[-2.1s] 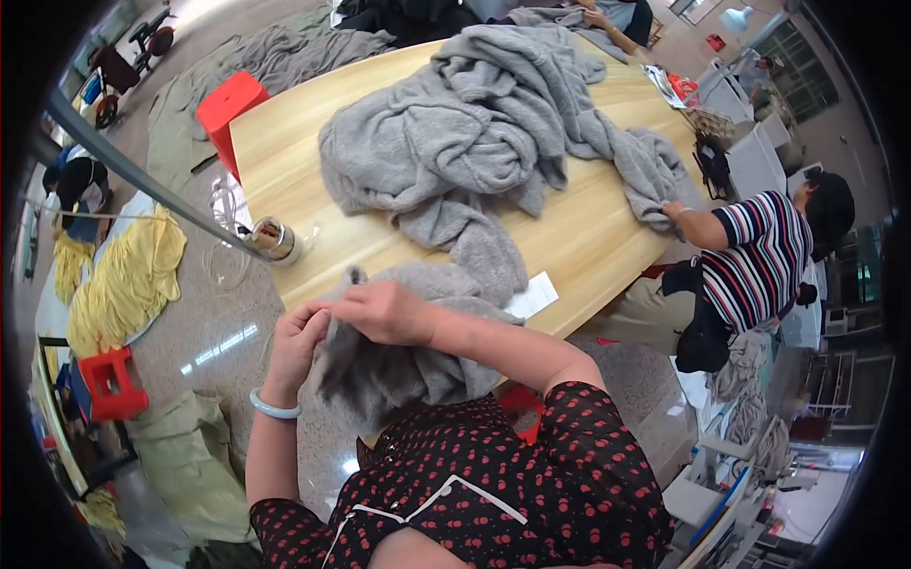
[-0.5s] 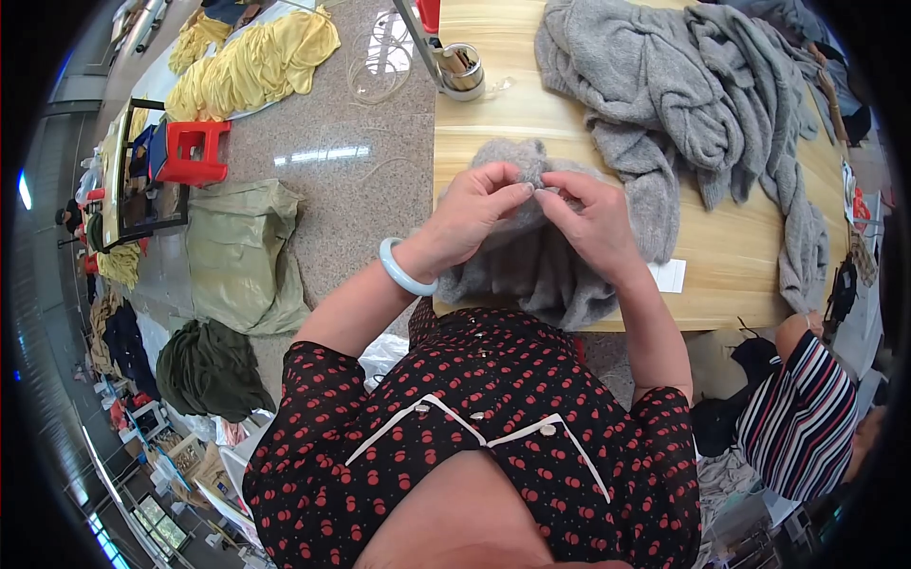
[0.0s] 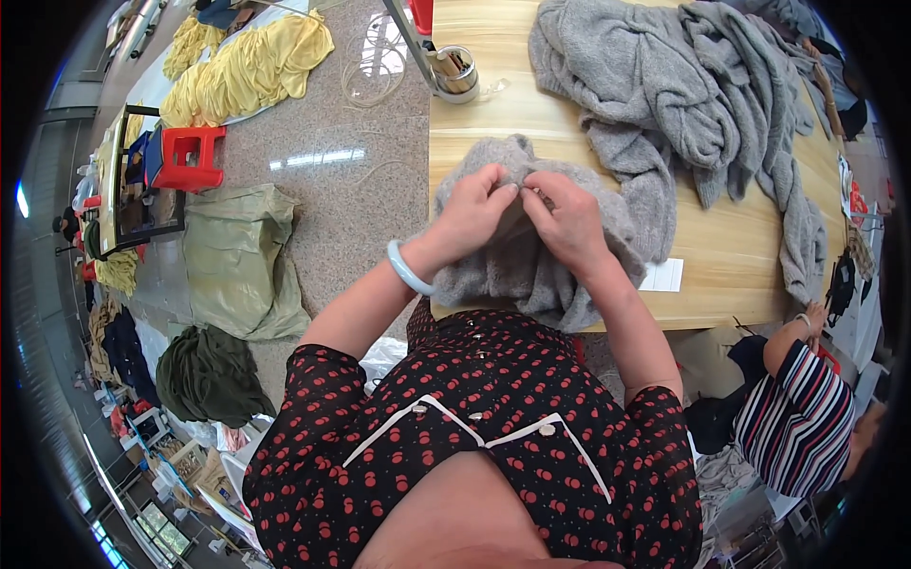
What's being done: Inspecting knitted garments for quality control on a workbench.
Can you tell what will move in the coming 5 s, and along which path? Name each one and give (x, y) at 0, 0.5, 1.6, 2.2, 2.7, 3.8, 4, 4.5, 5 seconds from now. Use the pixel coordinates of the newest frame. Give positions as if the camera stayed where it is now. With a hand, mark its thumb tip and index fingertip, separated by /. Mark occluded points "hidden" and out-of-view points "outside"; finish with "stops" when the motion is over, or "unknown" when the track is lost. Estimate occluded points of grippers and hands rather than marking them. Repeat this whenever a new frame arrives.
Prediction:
grey knitted sweater: (530, 256) (553, 239) (519, 249) (516, 255) (514, 251) (515, 248) (516, 246) (520, 244) (526, 238)
left hand: (513, 188)/(512, 184) (499, 204)/(522, 190) (506, 188)/(505, 175) (491, 198)/(504, 178) (480, 188)/(493, 174) (514, 172)/(524, 170) (517, 175)/(526, 161) (511, 178)/(518, 177) (466, 225)/(471, 223)
right hand: (534, 195)/(536, 181) (633, 181)/(633, 160) (541, 191)/(529, 173) (529, 187)/(509, 165) (519, 181)/(514, 173) (550, 180)/(533, 167) (550, 179)/(536, 161) (554, 173)/(545, 155) (586, 184)/(572, 163)

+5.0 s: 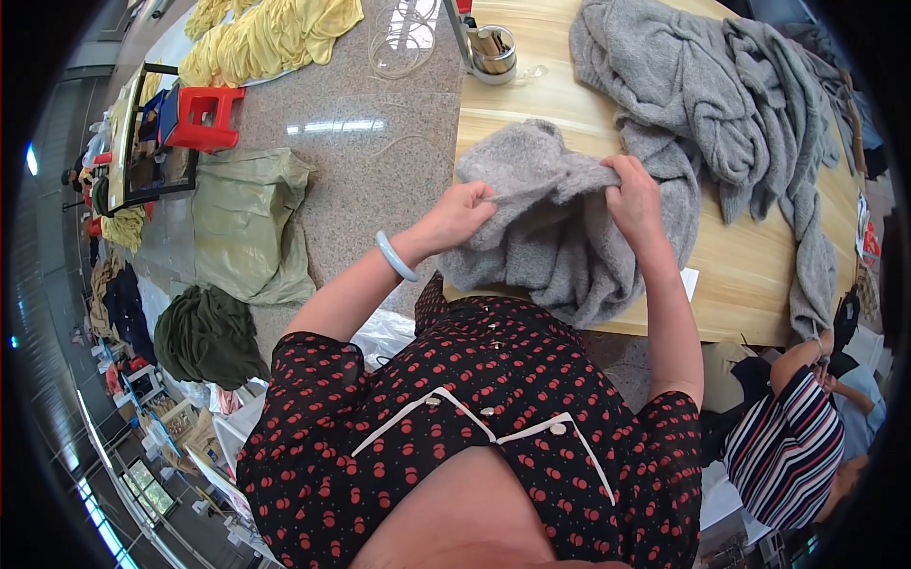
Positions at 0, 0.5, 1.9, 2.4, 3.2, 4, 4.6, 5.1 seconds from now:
grey knitted sweater: (552, 230) (566, 235) (558, 245) (609, 223) (546, 232) (557, 240) (545, 236) (548, 242)
left hand: (492, 209)/(497, 208) (526, 214)/(535, 214) (543, 208)/(535, 206) (532, 192)/(532, 183) (493, 187)/(498, 176) (557, 189)/(562, 180) (544, 173)/(548, 170) (533, 194)/(541, 176)
right hand: (618, 183)/(607, 161) (662, 198)/(657, 172) (557, 203)/(553, 195) (544, 193)/(540, 184) (586, 217)/(585, 193) (613, 215)/(603, 197) (577, 198)/(566, 177) (557, 196)/(547, 173)

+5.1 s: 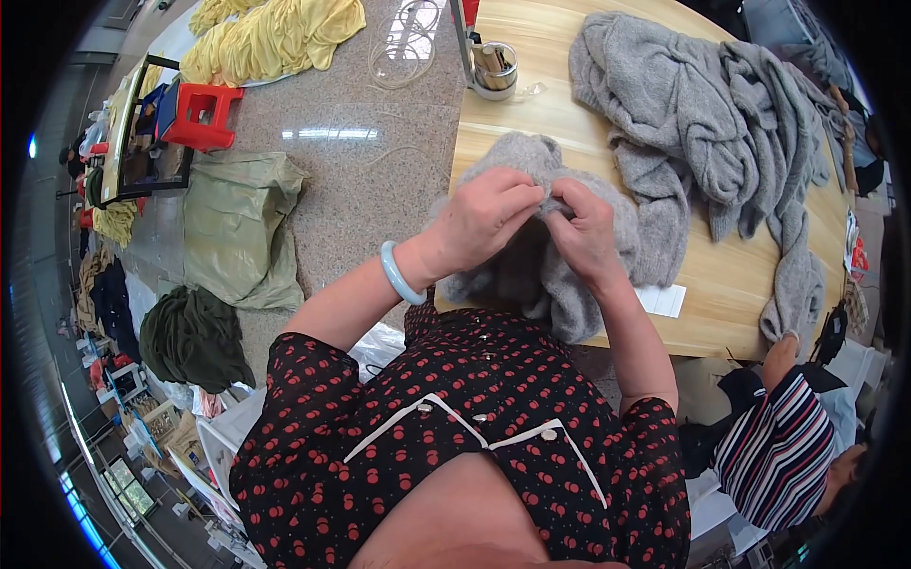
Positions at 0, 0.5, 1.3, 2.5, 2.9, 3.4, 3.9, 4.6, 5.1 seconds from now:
grey knitted sweater: (544, 256) (541, 251) (538, 250) (535, 247) (538, 241) (538, 239) stops
left hand: (532, 209)/(540, 192) (519, 204)/(533, 189) (530, 187)/(534, 178) (532, 177)/(535, 169) (530, 171)/(538, 162) (522, 166)/(533, 152) (527, 168)/(531, 157) (533, 174)/(530, 162) (532, 162)/(535, 157)
right hand: (553, 212)/(545, 189) (556, 204)/(542, 183) (550, 190)/(549, 172) (548, 185)/(547, 169) (559, 185)/(557, 167) (567, 183)/(564, 160) stops

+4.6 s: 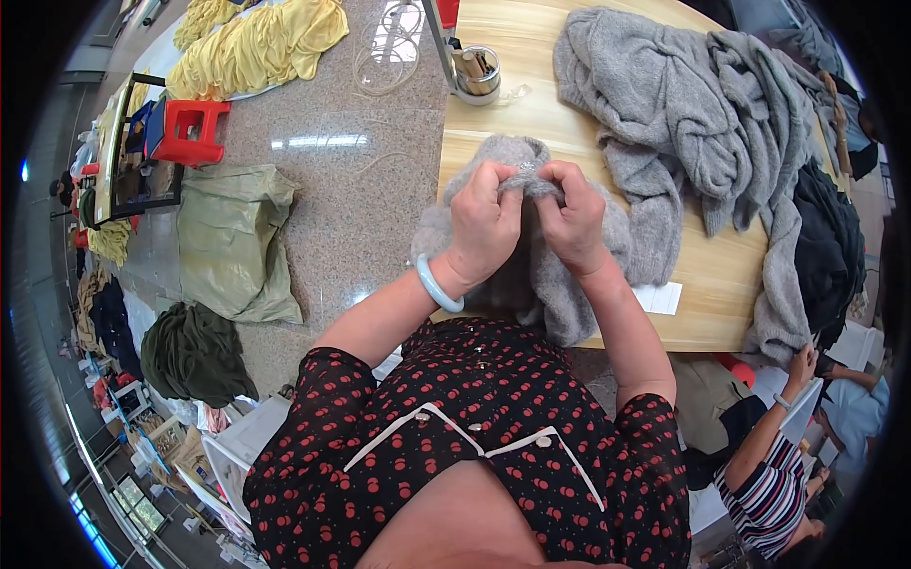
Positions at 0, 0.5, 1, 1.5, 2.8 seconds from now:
grey knitted sweater: (530, 253) (525, 248) (524, 247) (558, 256) (525, 253)
left hand: (515, 186)/(511, 174) (513, 174)/(517, 169) (517, 175)/(522, 176) (514, 162)/(505, 180) (531, 179)/(534, 191)
right hand: (544, 187)/(545, 173) (548, 188)/(549, 172) (544, 199)/(539, 174) (528, 195)/(529, 175) (563, 202)/(554, 187)

